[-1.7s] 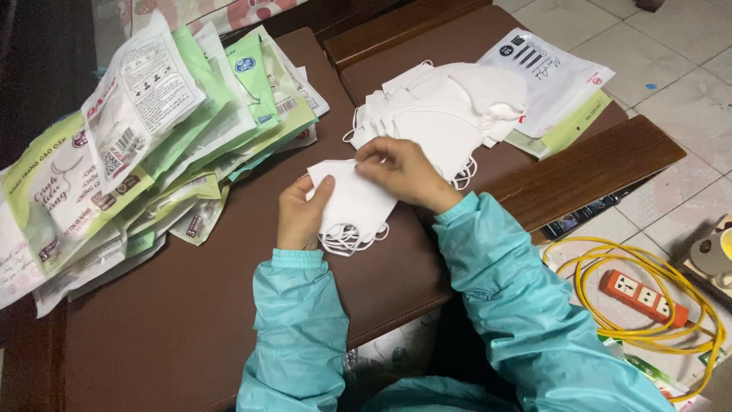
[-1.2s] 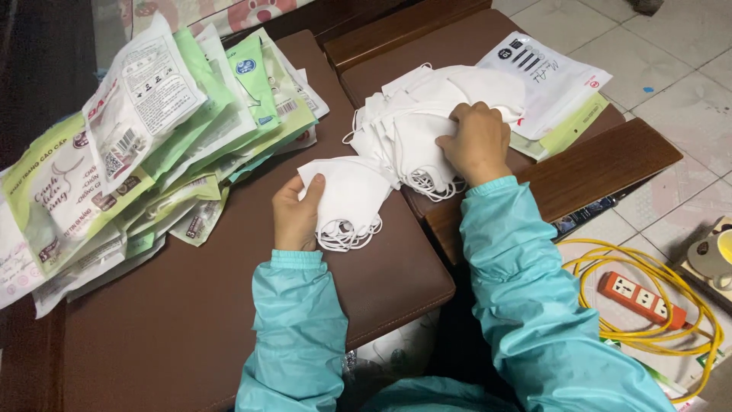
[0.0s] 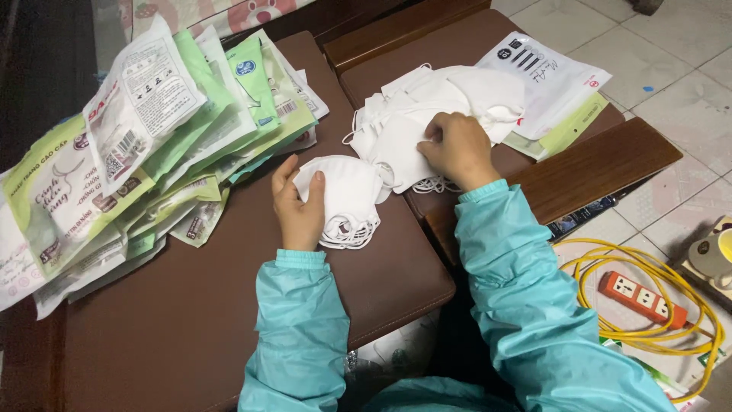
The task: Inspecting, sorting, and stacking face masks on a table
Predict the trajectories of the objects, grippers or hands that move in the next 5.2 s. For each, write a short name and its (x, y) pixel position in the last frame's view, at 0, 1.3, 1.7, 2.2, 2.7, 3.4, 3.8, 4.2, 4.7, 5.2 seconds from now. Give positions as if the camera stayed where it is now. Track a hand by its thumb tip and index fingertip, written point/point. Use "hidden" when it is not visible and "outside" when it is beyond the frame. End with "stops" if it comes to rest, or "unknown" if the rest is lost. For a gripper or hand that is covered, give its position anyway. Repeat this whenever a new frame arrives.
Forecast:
stack of white face masks: (341, 200) (343, 196) (344, 197) (343, 198) (345, 205) (345, 200) (346, 212) (350, 206) (353, 205) (357, 206)
white face mask: (406, 147) (344, 186) (345, 187) (344, 189) hidden hidden hidden hidden hidden hidden
white face mask: hidden (414, 137) (421, 138) (405, 122) (344, 190) (345, 191) hidden hidden hidden hidden
white face mask: hidden hidden hidden hidden (430, 137) (411, 136) (355, 191) (353, 194) (355, 195) hidden
white face mask: hidden hidden hidden hidden hidden hidden (428, 139) (428, 139) (413, 136) (359, 196)
left hand: (319, 176)/(312, 171) (316, 179)/(307, 159) (316, 179)/(316, 165) (313, 179)/(314, 167) (311, 170)/(320, 171) (315, 177)/(305, 158) (310, 168)/(323, 165) (316, 176)/(318, 169) (328, 186)/(316, 166) (334, 183)/(314, 154)
right hand: (424, 147)/(431, 137) (428, 133)/(440, 104) (443, 137)/(460, 104) (439, 103)/(448, 97) (365, 166)/(370, 157) (436, 115)/(443, 108) (367, 154)/(371, 144) (440, 145)/(454, 121) (432, 123)/(435, 114) (388, 151)/(390, 134)

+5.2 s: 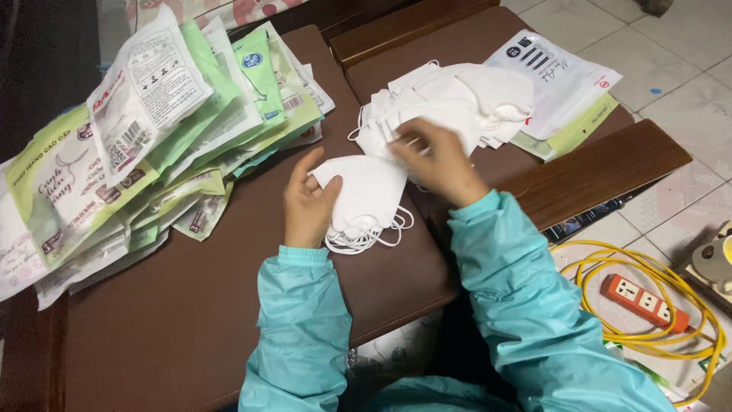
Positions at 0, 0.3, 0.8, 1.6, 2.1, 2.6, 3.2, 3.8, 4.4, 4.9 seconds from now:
stack of white face masks: (360, 203) (361, 203) (361, 203) (360, 204) (353, 215) (356, 202) (357, 201) (360, 165) (371, 147) (345, 157)
white face mask: hidden (425, 135) (409, 118) (362, 195) hidden hidden hidden hidden hidden hidden
white face mask: hidden hidden hidden (426, 136) (377, 151) (356, 191) hidden hidden hidden hidden
white face mask: hidden hidden hidden hidden hidden (396, 118) (358, 188) (359, 154) hidden hidden
white face mask: hidden hidden hidden hidden hidden hidden hidden (437, 96) (375, 131) (345, 146)
left hand: (338, 179)/(318, 150) (337, 181)/(316, 148) (324, 164)/(337, 165) (333, 182)/(332, 164) (302, 160)/(337, 170) (321, 167)/(329, 165) (329, 168)/(329, 171) (327, 134)/(325, 136) (354, 112)/(346, 110) (314, 137)/(290, 107)
right hand: (393, 148)/(396, 131) (446, 148)/(459, 122) (424, 125)/(430, 118) (447, 144)/(465, 119) (401, 132)/(403, 123) (438, 108)/(426, 102) (396, 137)/(396, 125) (467, 75)/(473, 67) (392, 110)/(396, 108) (448, 110)/(467, 83)

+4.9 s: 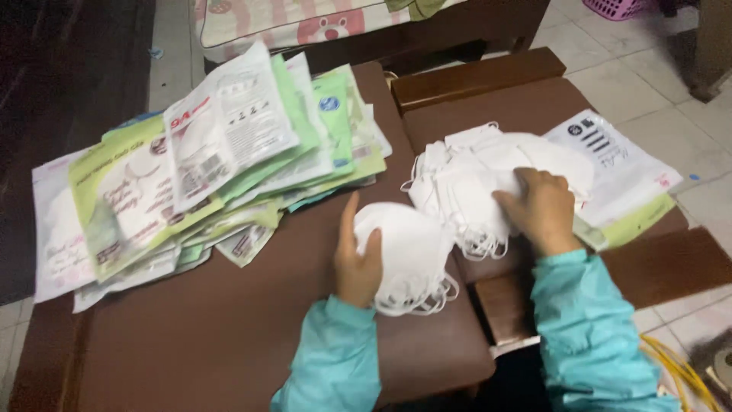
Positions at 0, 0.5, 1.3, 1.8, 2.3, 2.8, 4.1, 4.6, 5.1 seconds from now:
stack of white face masks: (404, 254) (390, 276) (382, 259) (384, 259) (378, 261) (382, 264) (345, 245) (342, 238) (376, 261)
white face mask: (480, 197) (471, 246) (382, 248) (385, 249) (371, 249) hidden hidden hidden hidden
white face mask: hidden hidden (463, 202) (462, 206) (447, 220) (339, 237) (344, 237) (344, 230) hidden
white face mask: hidden hidden hidden hidden hidden hidden hidden (441, 219) (378, 252)
left hand: (375, 229)/(354, 196) (366, 252)/(369, 238) (341, 241)/(343, 225) (347, 243)/(351, 229) (337, 237)/(350, 226) (309, 236)/(309, 232) (315, 238)/(301, 217) (316, 242)/(312, 231) (354, 243)/(346, 226)
right hand: (497, 197)/(518, 174) (495, 234)/(503, 229) (477, 201)/(497, 177) (491, 198)/(499, 188) (487, 216)/(496, 208) (404, 259)/(439, 217) (390, 241)/(396, 221) (494, 209)/(503, 201) (470, 213)/(471, 203)

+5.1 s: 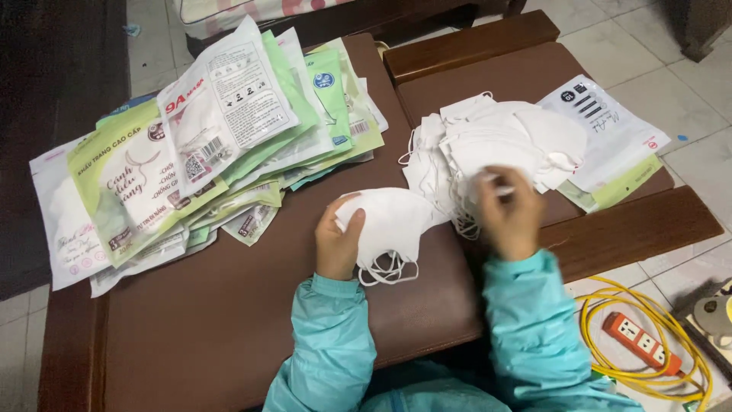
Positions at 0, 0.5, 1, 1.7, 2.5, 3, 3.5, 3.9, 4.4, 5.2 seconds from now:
white face mask: hidden (488, 167) (413, 214) (394, 221) hidden hidden hidden hidden hidden hidden
white face mask: hidden hidden hidden (488, 166) (396, 223) (394, 221) (393, 221) hidden hidden hidden
white face mask: hidden hidden hidden hidden hidden (489, 161) (493, 163) (413, 216) (394, 219) (389, 221)
left hand: (365, 211)/(357, 195) (364, 212)/(367, 199) (366, 209)/(371, 201) (369, 214)/(374, 203) (372, 213)/(370, 205) (365, 215)/(366, 203) stops
right hand: (482, 181)/(483, 172) (513, 166)/(531, 148) (456, 189)/(459, 181) (502, 171)/(526, 151) (497, 164)/(509, 150) (520, 162)/(529, 160) (520, 161)/(536, 152) (442, 200)/(447, 190) (502, 160)/(536, 130) (535, 155)/(547, 142)

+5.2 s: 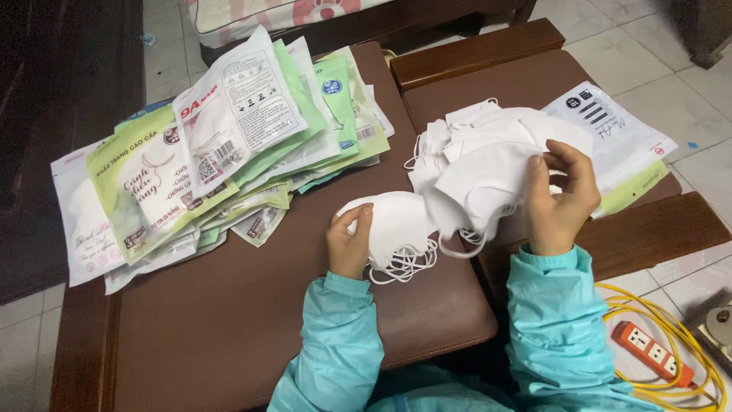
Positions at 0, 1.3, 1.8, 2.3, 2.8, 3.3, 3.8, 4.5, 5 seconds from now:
white face mask: (486, 185) (475, 223) (500, 205) (407, 224) (406, 220) hidden hidden hidden hidden
white face mask: hidden hidden hidden (498, 164) (499, 169) (399, 218) stops
left hand: (368, 209)/(369, 205) (370, 215)/(364, 203) (368, 216)/(371, 206) (383, 218)/(379, 211) (376, 215)/(373, 209) (381, 214)/(375, 202) (375, 217)/(383, 206) stops
right hand: (538, 159)/(551, 146) (487, 215)/(524, 185) (530, 204)/(552, 190) (469, 194)/(482, 179) (537, 161)/(545, 157) (429, 206)/(433, 196) (505, 165)/(530, 139) (525, 149)/(536, 130) (504, 171)/(513, 156)

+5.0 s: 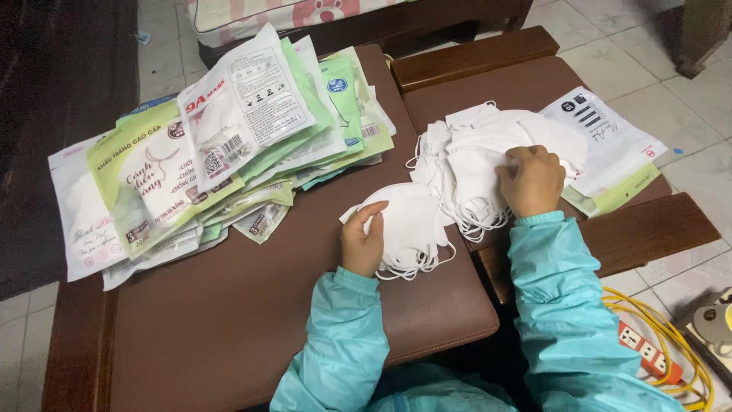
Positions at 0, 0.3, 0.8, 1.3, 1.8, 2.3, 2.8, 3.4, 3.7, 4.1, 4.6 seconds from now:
stack of white face masks: (404, 225) (405, 226) (406, 234) (406, 230) (399, 233) (409, 232) (409, 231) (404, 229) (382, 220) (388, 218) (398, 220)
white face mask: (480, 174) (479, 174) (408, 225) (407, 222) hidden hidden hidden hidden hidden hidden hidden
white face mask: hidden hidden (490, 171) (490, 171) (445, 204) (409, 223) (409, 222) hidden hidden hidden hidden
white face mask: hidden hidden hidden hidden hidden (485, 163) (490, 166) (403, 218) hidden hidden hidden
left hand: (377, 215)/(386, 204) (378, 216)/(387, 204) (391, 214)/(392, 209) (386, 217)/(392, 206) (375, 205)/(388, 203) (386, 218)/(373, 196) (386, 213)/(391, 206) (381, 209)/(379, 210) (362, 203)/(366, 199) (367, 204)/(375, 189) (377, 204)/(372, 200)
right hand: (501, 171)/(510, 157) (511, 160)/(514, 154) (431, 208)/(431, 198) (503, 185)/(525, 167) (480, 187)/(487, 179) (501, 171)/(526, 144) (513, 161)/(525, 155) (447, 201)/(451, 193) (416, 240)/(421, 188) (423, 209)/(447, 159) (484, 154)/(519, 128)

